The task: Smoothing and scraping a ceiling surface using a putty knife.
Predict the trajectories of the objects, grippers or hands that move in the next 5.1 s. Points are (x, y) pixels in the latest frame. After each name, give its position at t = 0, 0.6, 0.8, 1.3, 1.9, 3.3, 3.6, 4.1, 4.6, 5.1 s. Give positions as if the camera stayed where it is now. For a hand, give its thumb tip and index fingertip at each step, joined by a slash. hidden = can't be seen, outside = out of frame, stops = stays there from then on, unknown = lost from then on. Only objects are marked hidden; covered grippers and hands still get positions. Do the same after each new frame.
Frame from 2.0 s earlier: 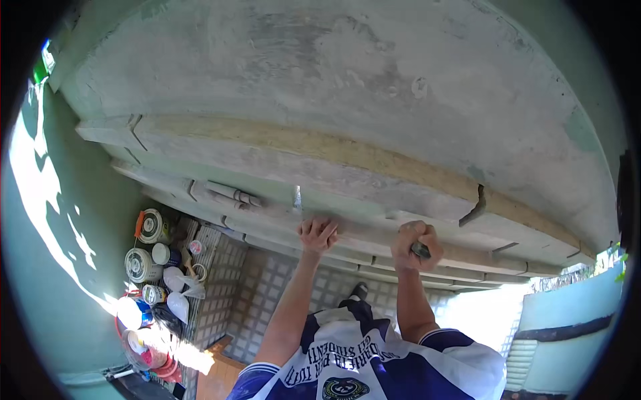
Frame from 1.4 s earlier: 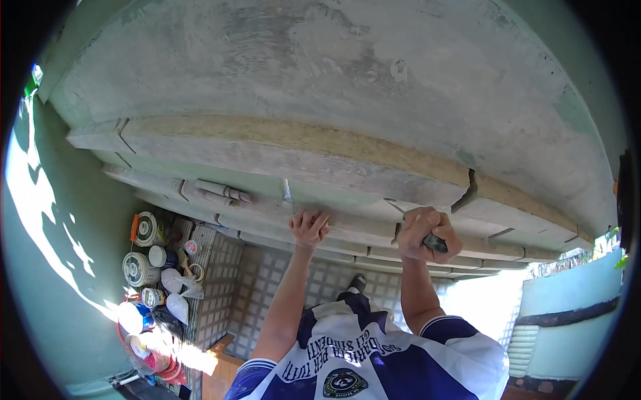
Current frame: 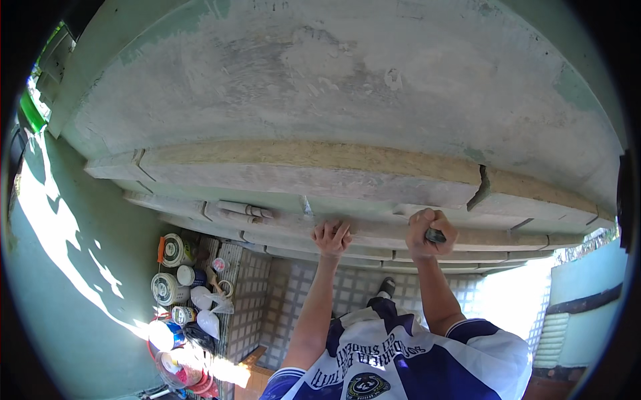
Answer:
putty knife with dark handle: (432, 234) (454, 234) (453, 242) (436, 274) (437, 299) (465, 262) (473, 259) (454, 237) (436, 231) (430, 227)
left hand: (348, 230)/(347, 222) (346, 228)/(346, 220) (347, 228)/(347, 220) (345, 228)/(346, 223) (397, 231)/(407, 207) (367, 281)/(369, 280) (385, 287)/(386, 287) (333, 244)/(311, 243) (294, 218)/(282, 239) (296, 216)/(279, 232)
right hand: (424, 212)/(434, 223) (445, 209)/(458, 225) (455, 215)/(467, 232) (424, 274)/(446, 272) (428, 296)/(438, 285) (477, 291)/(487, 281) (507, 288)/(502, 269) (464, 248)/(461, 247) (446, 236)/(446, 241) (453, 234)/(449, 236)

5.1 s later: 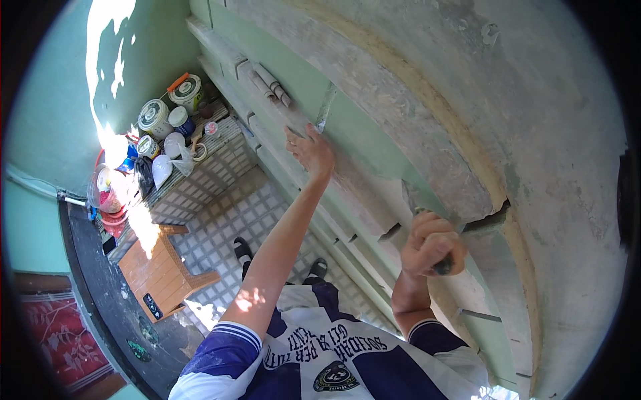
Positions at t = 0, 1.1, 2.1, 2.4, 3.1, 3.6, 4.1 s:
putty knife with dark handle: (420, 212) (420, 212) (408, 204) (417, 215) (413, 219) stops
right hand: (438, 236)/(428, 241) (425, 251)/(420, 250) (427, 229)/(419, 236) (440, 243)/(424, 247) (425, 253)/(415, 255) (423, 250)/(415, 253) (426, 255)/(415, 254)

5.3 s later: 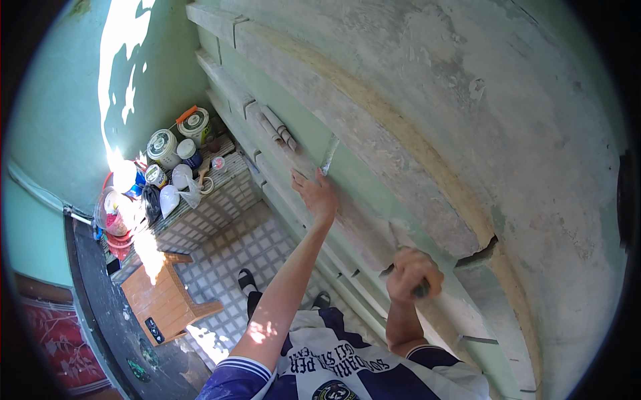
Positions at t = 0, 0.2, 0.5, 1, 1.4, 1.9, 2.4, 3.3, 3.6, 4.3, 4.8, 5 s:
putty knife with dark handle: (401, 250) (400, 250) (410, 259) (398, 244) (399, 246) (398, 247) (411, 251) (403, 247) (395, 242) (382, 235) stops
right hand: (424, 270)/(414, 275) (420, 270)/(411, 278) (419, 260)/(410, 269) (414, 263)/(415, 266) (404, 250)/(406, 252) (417, 255)/(409, 265) (426, 261)/(418, 266) (418, 256)/(410, 265) (411, 237)/(404, 250) (402, 235)/(398, 245) (407, 238)/(402, 248) (406, 238)/(403, 240)

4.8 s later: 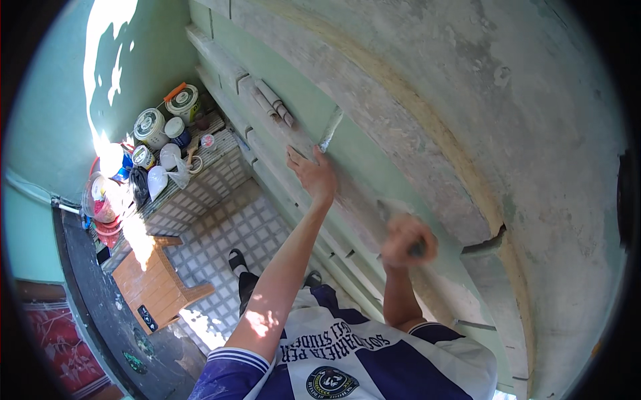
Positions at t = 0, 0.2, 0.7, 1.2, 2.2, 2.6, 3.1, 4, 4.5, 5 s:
putty knife with dark handle: (394, 221) (390, 218) (402, 227) (397, 222) (347, 215) (335, 206) (367, 279) (420, 256) (425, 250) (440, 259)
left hand: (314, 147)/(285, 148) (314, 147)/(284, 147) (315, 148)/(286, 148) (315, 147)/(286, 148) (318, 150)/(288, 150) (308, 162)/(281, 152) (354, 215)/(355, 187) (354, 231)/(372, 222) (382, 262)/(388, 254) (384, 258)/(383, 253)
right hand: (412, 222)/(406, 233) (410, 222)/(407, 225) (410, 230)/(411, 231) (412, 225)/(415, 225) (332, 227)/(342, 237) (313, 226)/(326, 234) (347, 304)/(357, 306) (410, 292)/(416, 294) (440, 278)/(432, 280) (450, 293)/(437, 289)

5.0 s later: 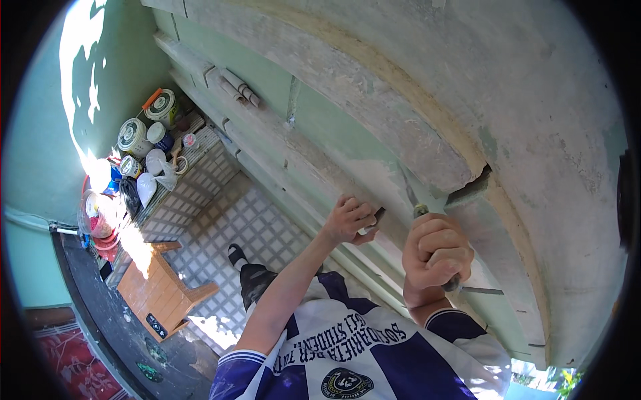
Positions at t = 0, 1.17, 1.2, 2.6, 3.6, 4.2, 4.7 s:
putty knife with dark handle: (420, 210) (406, 200) (407, 204) (409, 206) (413, 219) (408, 210) (408, 217)
right hand: (437, 247)/(424, 247) (436, 240)/(425, 243) (433, 244)/(425, 246) (429, 236)/(417, 241) (427, 271)/(416, 269) (415, 242)/(404, 249) (418, 251)/(408, 257)

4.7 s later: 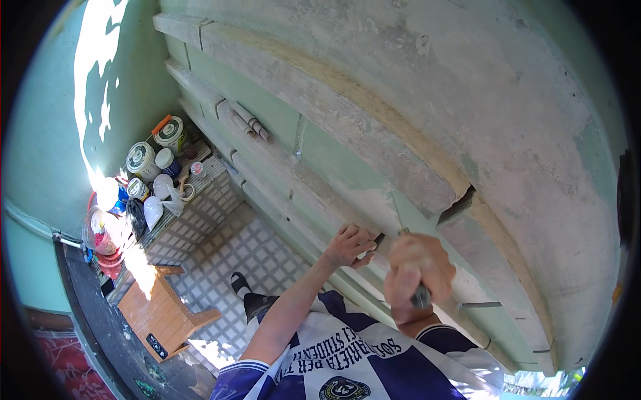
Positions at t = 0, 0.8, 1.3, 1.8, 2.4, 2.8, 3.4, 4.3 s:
putty knife with dark handle: (404, 234) (378, 238) (407, 235) (415, 247) (398, 259) (422, 276) (371, 306) (411, 243)
left hand: (372, 253)/(373, 245) (366, 255)/(371, 241) (372, 252)/(374, 246) (369, 251)/(372, 247) (361, 249)/(361, 231) (378, 223)/(374, 186) (329, 234)/(321, 199) (312, 240)/(296, 206)
right hand: (413, 262)/(405, 270) (370, 263)/(374, 268) (418, 263)/(411, 271) (406, 269)/(411, 277) (395, 285)/(394, 286) (420, 304)/(433, 291) (354, 298)/(384, 307) (413, 233)/(445, 245)

